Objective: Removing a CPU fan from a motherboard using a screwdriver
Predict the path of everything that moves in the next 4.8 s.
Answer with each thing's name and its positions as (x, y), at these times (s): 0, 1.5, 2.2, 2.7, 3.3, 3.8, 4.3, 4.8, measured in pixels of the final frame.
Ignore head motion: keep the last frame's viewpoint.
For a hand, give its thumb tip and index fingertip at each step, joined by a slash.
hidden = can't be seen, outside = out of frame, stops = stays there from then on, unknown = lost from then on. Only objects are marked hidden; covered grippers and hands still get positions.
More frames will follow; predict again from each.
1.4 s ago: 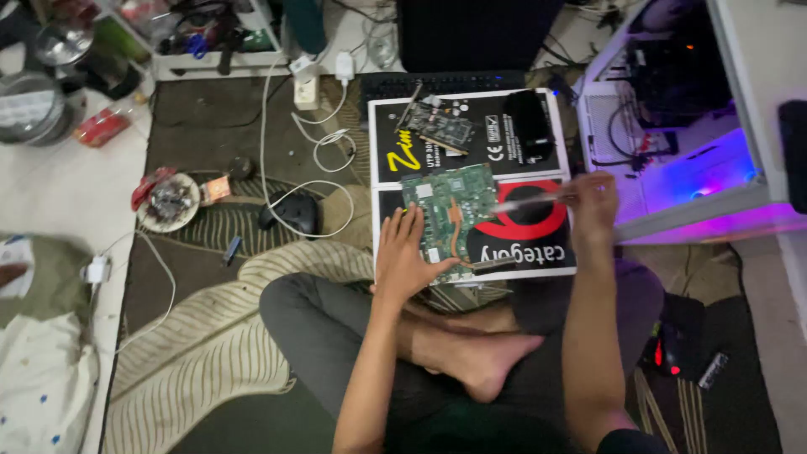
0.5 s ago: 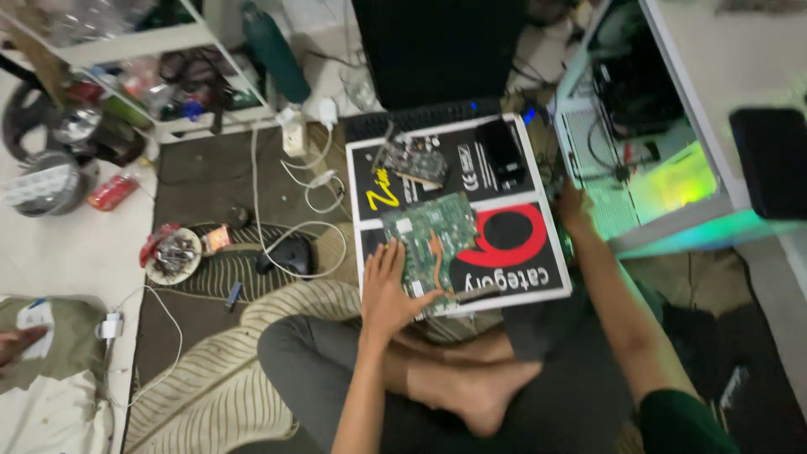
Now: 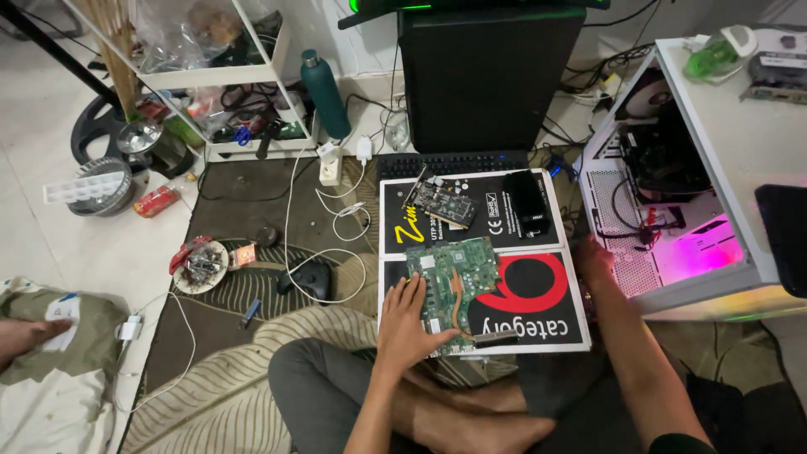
green motherboard with copper heat pipe: (453, 285) (439, 270) (432, 285) (423, 274) (420, 256) stops
small blue circuit board: hidden (607, 246) (468, 309) (440, 311) (427, 289) (498, 324) (477, 325) (473, 316)
clear-handled cleaning brush: hidden hidden (555, 331) (555, 325) (552, 327) (549, 316) (519, 299) (513, 301)
left hand: (461, 334)/(423, 281) (419, 309)/(421, 280) (465, 303)/(471, 312) (433, 305)/(431, 304) (421, 281)/(424, 278) (495, 321)/(499, 296) (476, 311)/(468, 275) (469, 301)/(478, 282)
right hand: (582, 245)/(590, 235) (607, 253)/(621, 255) (561, 263)/(566, 276) (575, 272)/(552, 266) (585, 272)/(559, 277) (591, 277)/(572, 284) (555, 281)/(563, 275) (550, 284)/(558, 282)

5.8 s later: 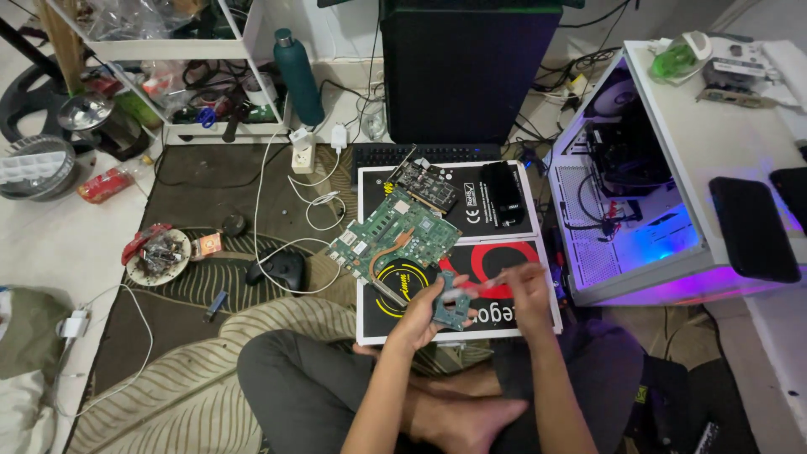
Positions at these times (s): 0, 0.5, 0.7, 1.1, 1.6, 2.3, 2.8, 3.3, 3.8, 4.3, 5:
small blue circuit board: (451, 305) (451, 305) (450, 302) (448, 299) (447, 297) (446, 286) stops
left hand: (445, 277)/(467, 276) (445, 279)/(466, 278) (446, 279)/(465, 278) (446, 282)/(459, 272) (437, 278)/(456, 268) (449, 280)/(452, 280) stops
right hand: (512, 273)/(520, 277) (515, 272)/(528, 274) (507, 274)/(515, 280) (512, 273)/(521, 278) (513, 270)/(522, 273) (496, 283)/(507, 284) (514, 271)/(525, 275) (516, 268)/(527, 271) (509, 271)/(520, 277) (490, 281)/(502, 283) (517, 269)/(526, 272)

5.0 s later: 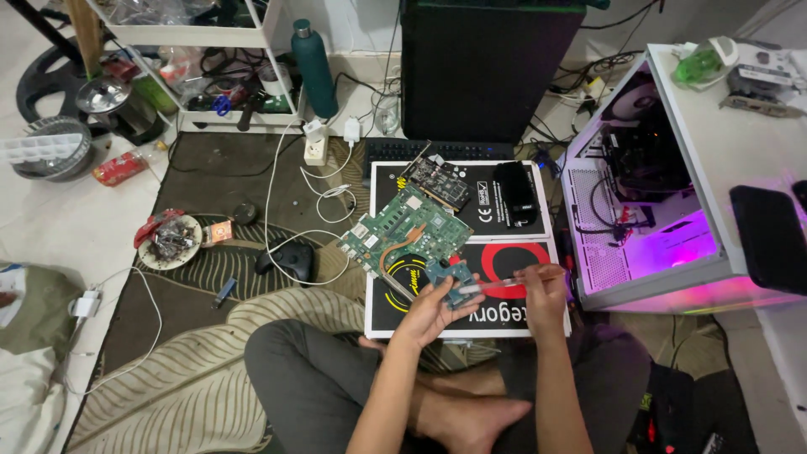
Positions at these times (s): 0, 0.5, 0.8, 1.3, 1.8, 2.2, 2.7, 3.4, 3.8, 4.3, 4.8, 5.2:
clear-handled cleaning brush: (497, 284) (485, 291) (483, 292) (484, 291) (481, 293) (489, 289) (483, 294) (496, 281) (483, 296) (490, 287) (494, 287) (486, 292)
left hand: (453, 276)/(466, 274) (451, 278)/(466, 276) (452, 277)/(467, 275) (452, 277)/(468, 275) (451, 277)/(465, 276) (453, 278)/(465, 277) (452, 281)/(459, 280) (455, 281)/(462, 275) (457, 283)/(462, 261) (453, 280)/(463, 265) (426, 264)/(461, 265) (422, 263)/(459, 269)
right hand: (529, 269)/(538, 272) (511, 275)/(521, 278) (506, 277)/(517, 280) (507, 276)/(517, 278) (502, 277)/(515, 279) (519, 270)/(529, 277) (500, 279)/(512, 281) (529, 268)/(540, 272) (501, 280)/(512, 282) (520, 270)/(532, 275) (522, 270)/(531, 275) (511, 274)/(521, 277)

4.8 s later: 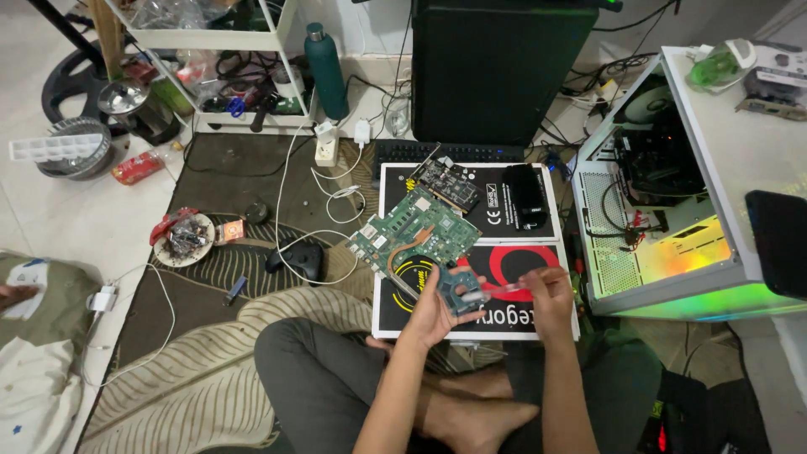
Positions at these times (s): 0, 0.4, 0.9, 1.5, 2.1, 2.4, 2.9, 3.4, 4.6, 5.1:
small blue circuit board: (462, 290) (459, 292) (461, 294) (461, 293) (462, 296) stops

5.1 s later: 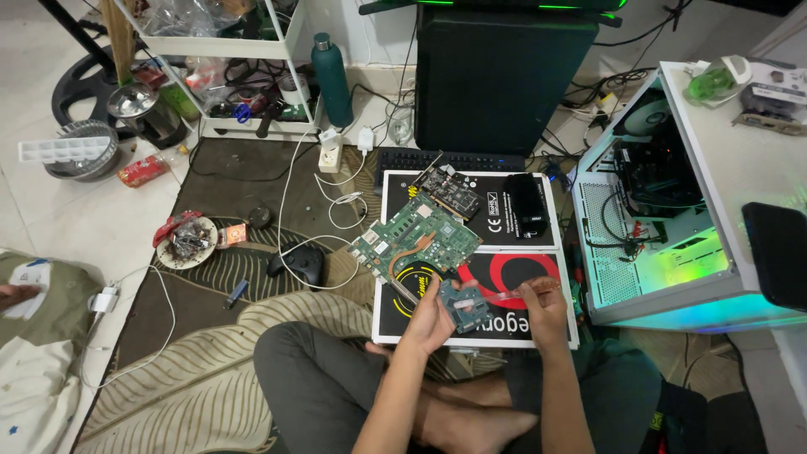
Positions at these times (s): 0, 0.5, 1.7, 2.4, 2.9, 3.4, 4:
small blue circuit board: (465, 306) (456, 308) (459, 315) (466, 319) (469, 317) (477, 315) (480, 319)
left hand: (435, 272)/(459, 285) (431, 269)/(454, 283) (438, 273)/(458, 289) (450, 279)/(467, 287) (458, 280)/(477, 284) stops
right hand: (525, 285)/(534, 286) (536, 282)/(544, 284) (541, 281)/(548, 285) (545, 280)/(550, 284) (537, 281)/(547, 288) (530, 281)/(537, 292) (524, 284)/(532, 287)

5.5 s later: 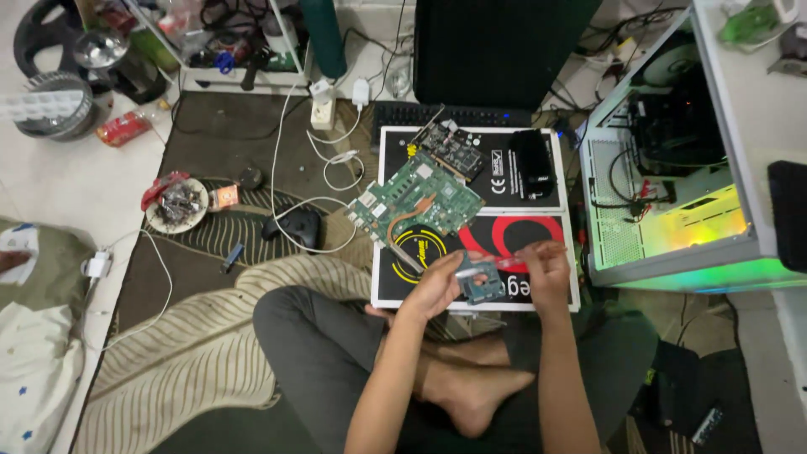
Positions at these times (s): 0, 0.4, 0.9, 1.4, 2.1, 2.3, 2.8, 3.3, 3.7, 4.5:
left hand: (464, 253)/(482, 251) (466, 253)/(483, 250) (460, 249)/(480, 242) (459, 252)/(477, 250) (461, 251)/(479, 247) (458, 250)/(476, 247) (460, 249)/(478, 248) (460, 251)/(475, 249) (458, 252)/(471, 250) (452, 247)/(464, 242)
right hand: (528, 247)/(539, 253) (547, 245)/(554, 249) (541, 245)/(551, 248) (525, 251)/(534, 254) (527, 250)/(536, 254) (535, 246)/(544, 251) (522, 251)/(533, 258) (522, 253)/(534, 256) (530, 246)/(535, 253) (519, 256)/(529, 263)

